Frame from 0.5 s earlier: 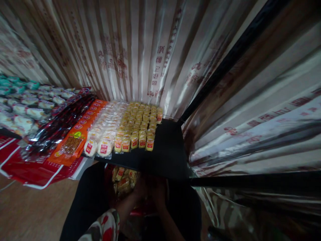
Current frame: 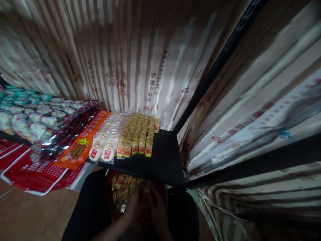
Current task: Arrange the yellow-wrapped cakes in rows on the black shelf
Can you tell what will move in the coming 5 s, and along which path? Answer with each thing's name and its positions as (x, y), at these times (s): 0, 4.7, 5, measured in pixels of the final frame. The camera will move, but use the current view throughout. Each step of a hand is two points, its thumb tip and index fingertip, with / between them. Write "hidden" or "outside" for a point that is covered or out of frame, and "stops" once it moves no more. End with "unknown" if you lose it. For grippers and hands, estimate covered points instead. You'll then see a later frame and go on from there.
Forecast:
yellow-wrapped cake: (147, 190) (157, 130) (157, 130)
left hand: (144, 196)/(146, 191) (162, 149)/(162, 144) (156, 173)/(161, 170)
right hand: (150, 195)/(149, 189) (161, 144)/(158, 138) (160, 169)/(154, 161)

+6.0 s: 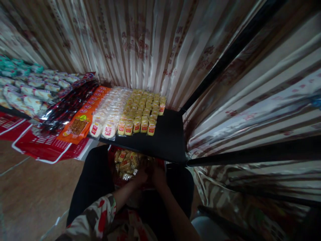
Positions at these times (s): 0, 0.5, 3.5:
yellow-wrapped cake: hidden (149, 165) (161, 112)
left hand: (151, 172)/(153, 167) (148, 178)/(147, 167) (166, 125)/(167, 124)
right hand: (154, 169)/(152, 163) (150, 169)/(150, 164) (167, 119)/(167, 116)

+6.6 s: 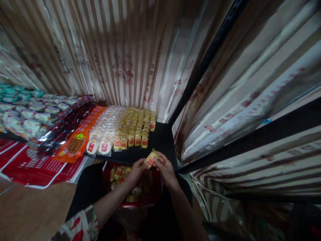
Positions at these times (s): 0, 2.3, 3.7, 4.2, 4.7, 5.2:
yellow-wrapped cake: (151, 160) (152, 128) stops
yellow-wrapped cake: hidden hidden hidden hidden (143, 179) (155, 162)
left hand: (150, 162)/(151, 162) (155, 144)/(157, 141) unknown
right hand: (154, 158)/(155, 152) (156, 144)/(155, 138) unknown

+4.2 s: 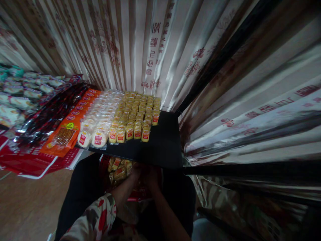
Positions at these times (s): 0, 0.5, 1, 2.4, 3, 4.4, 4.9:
yellow-wrapped cake: hidden (143, 173) (157, 160) (156, 121) stops
right hand: (147, 171)/(146, 166) (144, 181)/(143, 172) (159, 169)/(159, 161) (158, 126)/(158, 121) (158, 128)/(159, 122) unknown

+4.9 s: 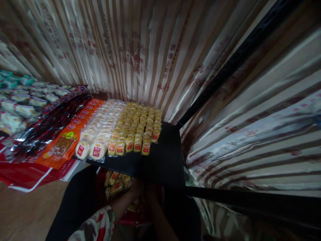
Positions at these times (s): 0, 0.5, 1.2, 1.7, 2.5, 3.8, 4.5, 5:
yellow-wrapped cake: hidden hidden (150, 188) (163, 154) (155, 140) stops

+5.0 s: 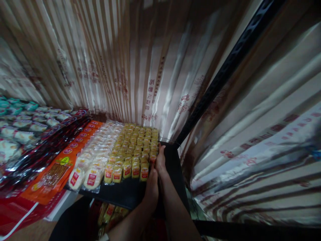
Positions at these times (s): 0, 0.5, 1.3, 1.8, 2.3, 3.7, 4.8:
left hand: (153, 169)/(155, 162) (154, 168)/(156, 164) (158, 166)/(159, 161) (158, 166)/(159, 162) (157, 166)/(157, 161) (154, 168)/(156, 162) outside
right hand: (164, 146)/(157, 141) (165, 143)/(157, 139) (164, 140)/(156, 139) (166, 141)/(159, 138) (166, 139)/(160, 136) (162, 152)/(158, 143) outside/(137, 237)

